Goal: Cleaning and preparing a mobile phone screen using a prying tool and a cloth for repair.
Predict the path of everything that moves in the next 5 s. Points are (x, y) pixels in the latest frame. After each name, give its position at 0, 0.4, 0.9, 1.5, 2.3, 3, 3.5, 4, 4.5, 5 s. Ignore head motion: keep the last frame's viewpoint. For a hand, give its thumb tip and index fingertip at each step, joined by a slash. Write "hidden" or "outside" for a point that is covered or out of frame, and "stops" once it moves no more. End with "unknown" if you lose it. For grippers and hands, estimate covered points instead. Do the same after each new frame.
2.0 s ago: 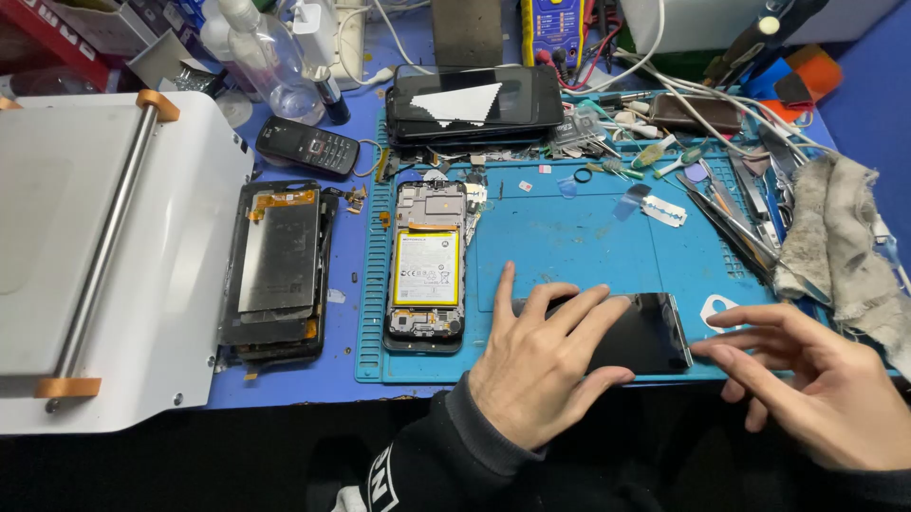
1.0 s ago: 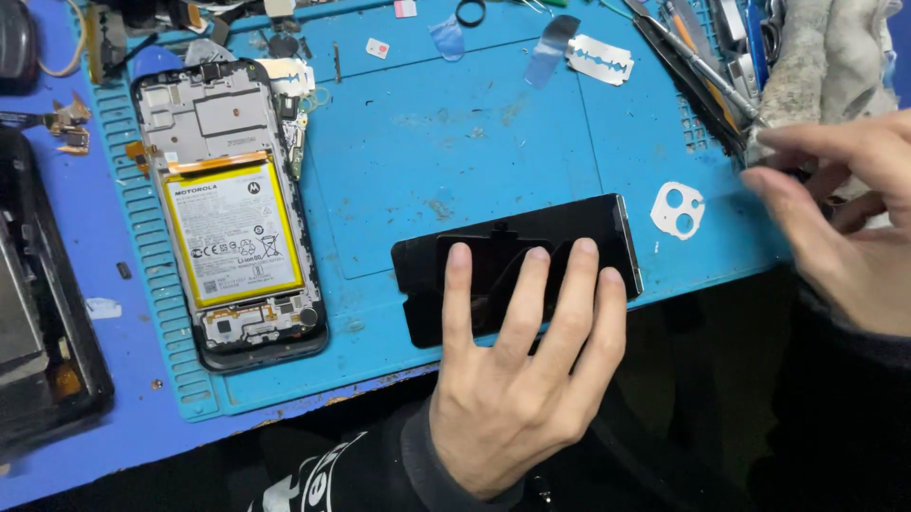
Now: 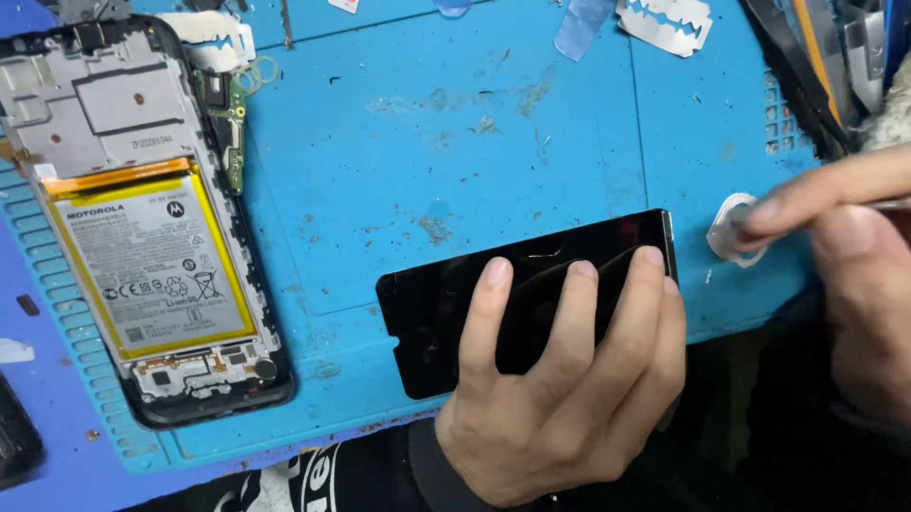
metal prying tool with flat blade: (868, 208) (825, 186) (793, 187) (784, 185) (776, 189) (786, 190) (782, 193) (776, 194) (778, 193) (784, 197)
left hand: (641, 333)/(649, 291) (634, 321)/(651, 278) (634, 305)/(637, 276) (627, 303)/(627, 268) (619, 307)/(627, 273) (615, 313)/(626, 275) (618, 314)/(626, 280) (625, 309)/(622, 278) (613, 309)/(618, 278) (616, 311)/(622, 280)
right hand: (848, 204)/(771, 213) (784, 170)/(742, 181) (782, 164)/(766, 184) (755, 172)/(744, 188) (746, 174)/(734, 182) (756, 176)/(739, 185) (749, 178)/(740, 187) (737, 181)/(729, 187) (740, 179)/(728, 175) (750, 179)/(736, 181)

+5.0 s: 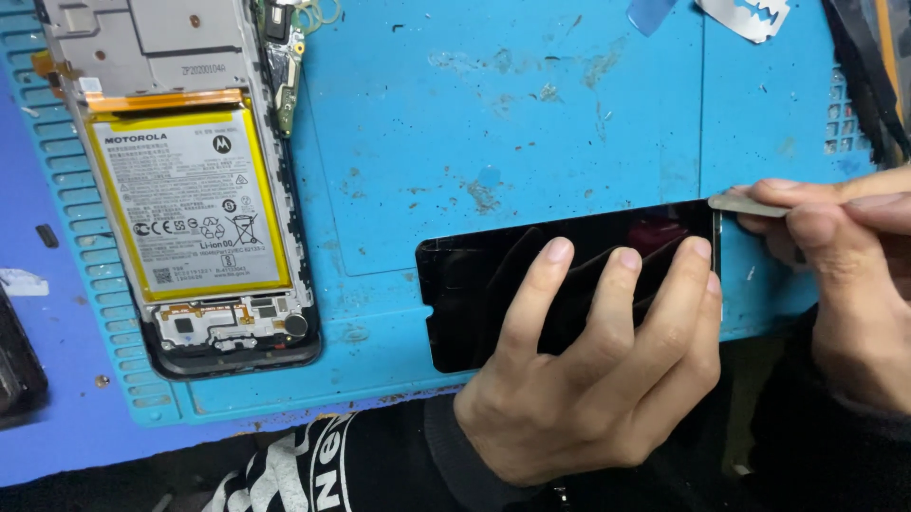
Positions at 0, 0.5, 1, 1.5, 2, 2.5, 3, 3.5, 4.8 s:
metal prying tool with flat blade: (851, 218) (879, 238) (890, 246) (909, 262) (895, 254) outside outside outside outside
left hand: (667, 321)/(677, 290) (680, 328)/(697, 293) (689, 337)/(707, 296) (702, 349)/(719, 317) (712, 361)/(757, 353) (705, 364)/(754, 357) (726, 362)/(757, 355) (738, 364)/(752, 326) (744, 339)/(760, 334)
right hand: (811, 195)/(790, 195) (802, 202)/(813, 227) (796, 201)/(786, 225) (809, 221)/(810, 248) (812, 212)/(873, 220) (820, 222)/(885, 237) (868, 188)/outside (907, 185)/outside (830, 213)/(892, 210)

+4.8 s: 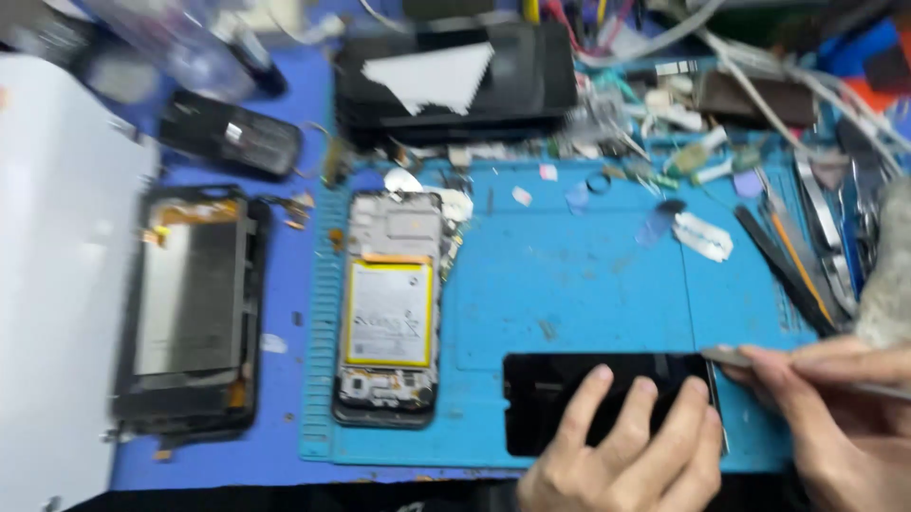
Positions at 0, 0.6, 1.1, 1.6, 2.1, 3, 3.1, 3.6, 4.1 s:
metal prying tool with flat blade: (833, 381) (832, 369) (839, 375) (866, 376) (836, 372) stops
left hand: (697, 423)/(702, 415) (701, 441)/(715, 417) (702, 435)/(713, 421) (688, 439)/(695, 401) (683, 424)/(689, 395) (683, 420)/(682, 392) stops
right hand: (769, 358)/(804, 355) (771, 335)/(805, 350) (773, 342)/(810, 354) (769, 351)/(804, 358) (760, 338)/(770, 356) (763, 340)/(763, 353) (765, 347)/(759, 360) (768, 344)/(766, 361) (758, 345)/(760, 364)

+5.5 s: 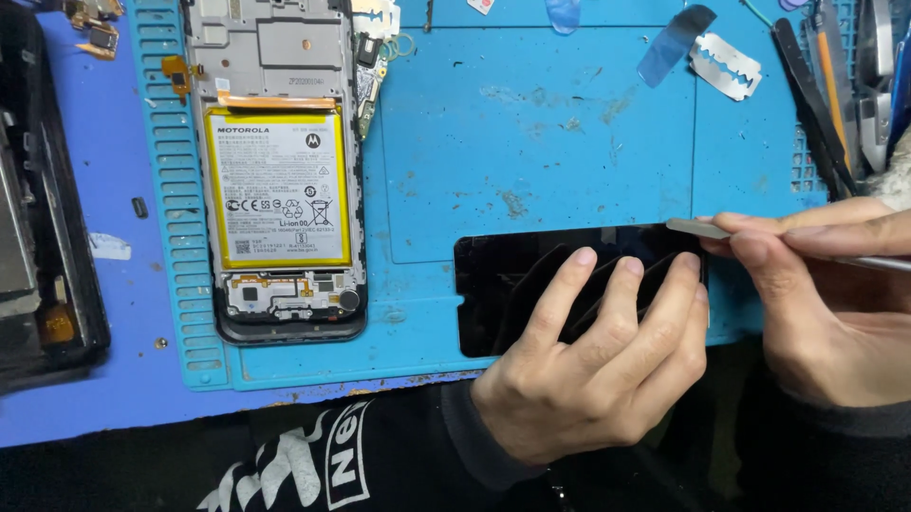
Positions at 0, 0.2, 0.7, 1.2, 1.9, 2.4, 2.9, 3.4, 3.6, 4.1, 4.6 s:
metal prying tool with flat blade: (833, 257) (834, 258) (830, 258) (824, 261) (831, 261) (828, 264) (824, 262) (818, 265) (822, 266) (811, 264) (807, 264)
right hand: (754, 224)/(768, 238) (756, 226)/(757, 245) (751, 224)/(760, 238) (749, 226)/(759, 247) (756, 236)/(774, 241) (744, 227)/(753, 241) (741, 232)/(754, 251) (738, 231)/(746, 250) (739, 231)/(753, 248) (725, 234)/(737, 249) (720, 231)/(732, 251)

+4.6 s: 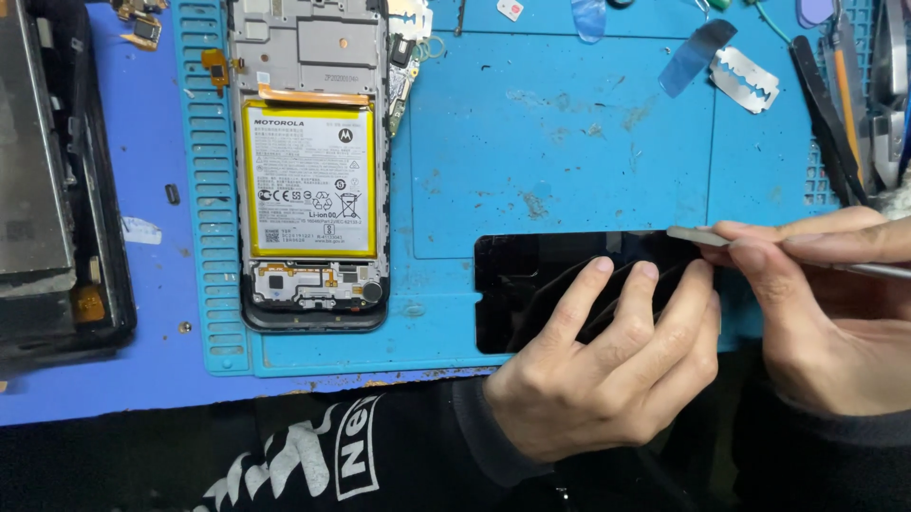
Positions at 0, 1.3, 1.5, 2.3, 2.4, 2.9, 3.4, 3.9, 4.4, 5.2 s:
metal prying tool with flat blade: (833, 266) (809, 260) (810, 263) (800, 261) (809, 261) (790, 267) (844, 272) (865, 275) (843, 274) (787, 249)
left hand: (699, 338)/(697, 293) (690, 349)/(690, 298) (688, 351)/(689, 295) (675, 351)/(677, 304) (683, 349)/(674, 304) (681, 361)/(677, 314) (698, 348)/(710, 327) (677, 356)/(715, 322) (648, 384)/(666, 336) (639, 342)/(641, 308)
right hand: (744, 231)/(755, 251) (711, 227)/(720, 240) (712, 231)/(723, 249) (706, 228)/(718, 247) (707, 227)/(724, 248) (696, 236)/(731, 239) (706, 241)/(756, 255) (708, 245)/(753, 254) (719, 228)/(795, 228) (694, 215)/(717, 222)

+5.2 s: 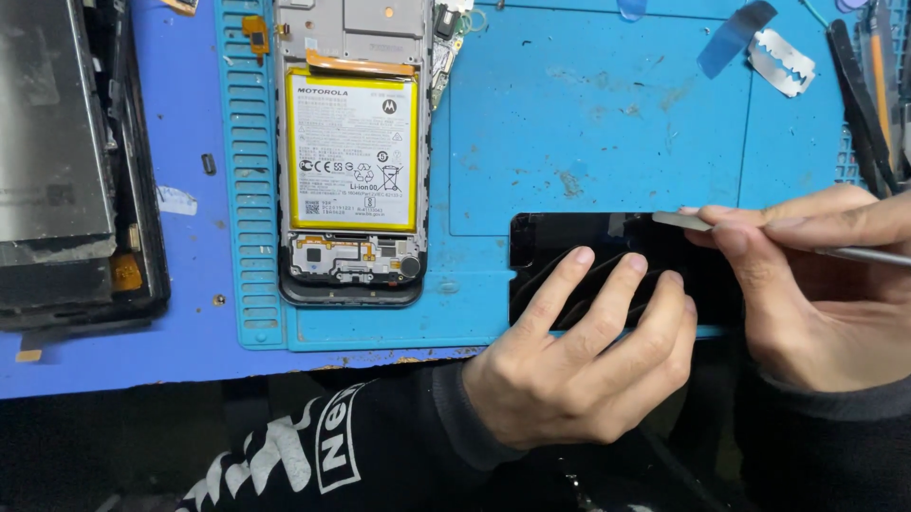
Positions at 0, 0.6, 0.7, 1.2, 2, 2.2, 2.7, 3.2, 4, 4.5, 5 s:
metal prying tool with flat blade: (821, 249) (818, 246) (812, 245) (815, 244) (800, 241) (807, 242) (795, 242) (788, 240) (790, 235) (778, 235) (758, 240)
left hand: (671, 339)/(674, 305) (668, 340)/(671, 302) (661, 340)/(671, 304) (661, 340)/(671, 304) (667, 342)/(667, 302) (667, 341)/(670, 303) (662, 346)/(669, 303) (655, 349)/(668, 304) (665, 350)/(665, 305) (656, 352)/(664, 309) (669, 355)/(666, 318)
right hand: (725, 214)/(748, 221) (725, 222)/(749, 236) (723, 224)/(753, 235) (724, 223)/(754, 232) (705, 209)/(728, 228) (707, 205)/(729, 219) (693, 200)/(705, 217) (690, 201)/(704, 220) (696, 213)/(738, 220) (682, 208)/(697, 220) (674, 214)/(738, 216)

